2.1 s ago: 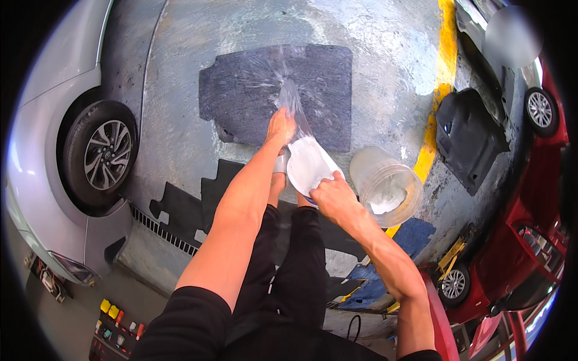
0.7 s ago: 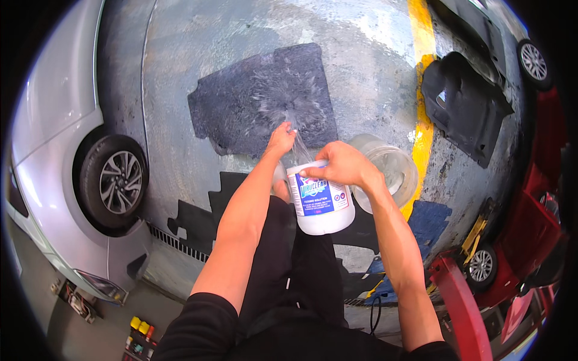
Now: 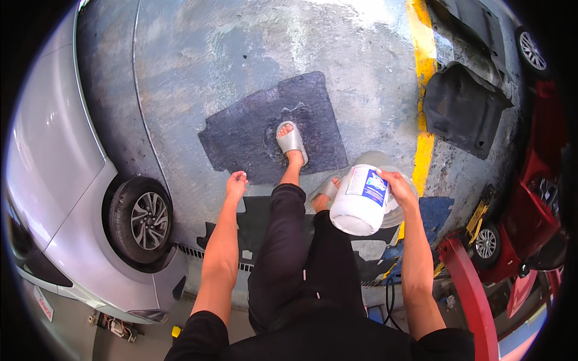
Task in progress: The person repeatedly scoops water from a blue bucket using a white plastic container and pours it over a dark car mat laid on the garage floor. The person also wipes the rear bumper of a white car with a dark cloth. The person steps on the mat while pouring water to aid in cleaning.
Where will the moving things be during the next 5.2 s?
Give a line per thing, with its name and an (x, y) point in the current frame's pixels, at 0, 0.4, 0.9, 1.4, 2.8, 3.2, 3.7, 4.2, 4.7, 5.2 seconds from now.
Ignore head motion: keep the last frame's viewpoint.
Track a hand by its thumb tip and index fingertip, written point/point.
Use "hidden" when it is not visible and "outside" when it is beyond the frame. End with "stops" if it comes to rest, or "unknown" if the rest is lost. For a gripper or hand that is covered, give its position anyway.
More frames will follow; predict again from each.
white plastic container with blue label: (360, 199) (397, 178) (409, 159) (401, 180) (366, 216) (343, 236) (327, 237) (328, 229) (289, 250) (294, 245)
left hand: (245, 173)/(244, 172) (228, 157)/(229, 159) (221, 147)/(226, 150) (209, 177)/(214, 180) (192, 208)/(200, 211) (174, 211)/(181, 214) (178, 228)/(186, 230) (173, 222)/(183, 224) (160, 223)/(168, 225) (167, 228)/(175, 230)
right hand: (378, 172)/(374, 181) (427, 156)/(413, 156) (436, 139)/(422, 142) (430, 156)/(414, 162) (394, 189)/(377, 195) (368, 214)/(352, 217) (351, 212)/(338, 219) (349, 201)/(336, 209) (301, 231)/(291, 237) (307, 222)/(301, 233)

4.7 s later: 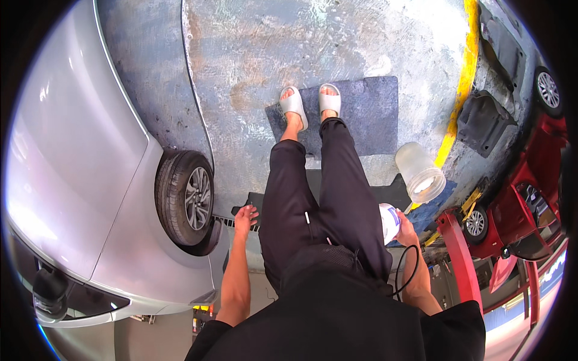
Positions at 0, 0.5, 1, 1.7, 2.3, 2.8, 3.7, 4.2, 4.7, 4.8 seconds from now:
white plastic container with blue label: (388, 223) (389, 219) (373, 235) (373, 242) (369, 253) (360, 242) (356, 254) (353, 252) (375, 240) (380, 239)
left hand: (249, 206)/(253, 206) (258, 211)/(261, 211) (247, 212)/(251, 211) (264, 225)/(266, 226) (273, 237)/(274, 237) (263, 222)/(260, 222) (309, 201)/(300, 201) (318, 186)/(305, 184) (365, 182)/(352, 181) (369, 183)/(357, 183)
right hand: (399, 210)/(388, 213) (401, 203)/(392, 210) (383, 223)/(373, 226) (382, 231)/(373, 235) (381, 244)/(371, 247) (374, 242)/(364, 242) (368, 250)/(356, 253) (366, 248)/(352, 251) (387, 239)/(374, 241) (391, 237)/(378, 239)

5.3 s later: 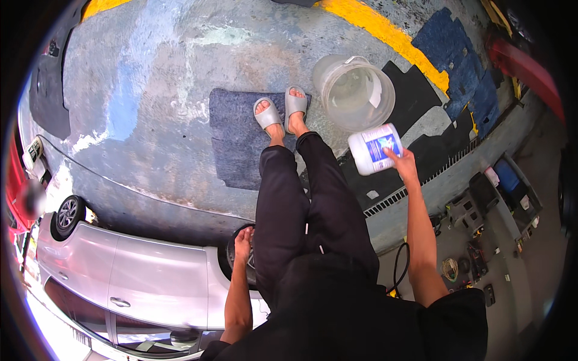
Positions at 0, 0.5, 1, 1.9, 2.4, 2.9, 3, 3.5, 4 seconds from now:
white plastic container with blue label: (376, 149) (354, 100) (354, 89) (356, 112) (330, 148) (327, 187) (329, 202) (308, 194) (352, 107)
left hand: (248, 227)/(252, 226) (239, 163)/(243, 162) (334, 96)/(320, 86) (321, 109)/(317, 107) (283, 131)/(284, 129) (273, 153)/(274, 149) (270, 156)/(273, 151) (269, 153)/(268, 152) (303, 125)/(301, 122)
right hand: (385, 150)/(386, 151) (362, 96)/(363, 101) (359, 87)/(360, 92) (375, 135)/(374, 134) (347, 163)/(347, 159) (318, 207)/(313, 199) (314, 215)/(307, 205) (304, 184)/(308, 173) (370, 91)/(363, 92)

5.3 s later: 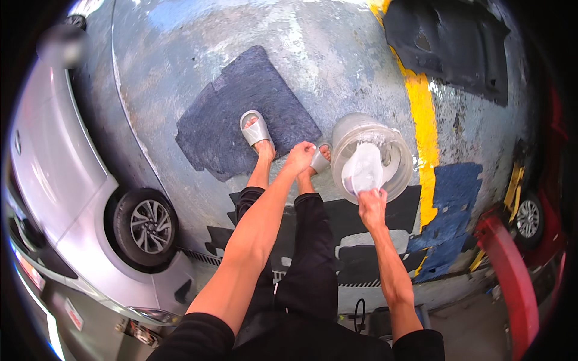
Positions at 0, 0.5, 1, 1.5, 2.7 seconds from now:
white plastic container with blue label: (366, 170) (310, 193) (266, 193) (295, 183) (366, 154)
left hand: (315, 146)/(312, 145) (281, 140)/(283, 141) (233, 153)/(233, 153) (270, 139)/(268, 137) (181, 157)/(187, 158)
right hand: (360, 200)/(361, 202) (326, 223)/(327, 224) (256, 227)/(255, 219) (307, 205)/(303, 202) (347, 193)/(349, 189)

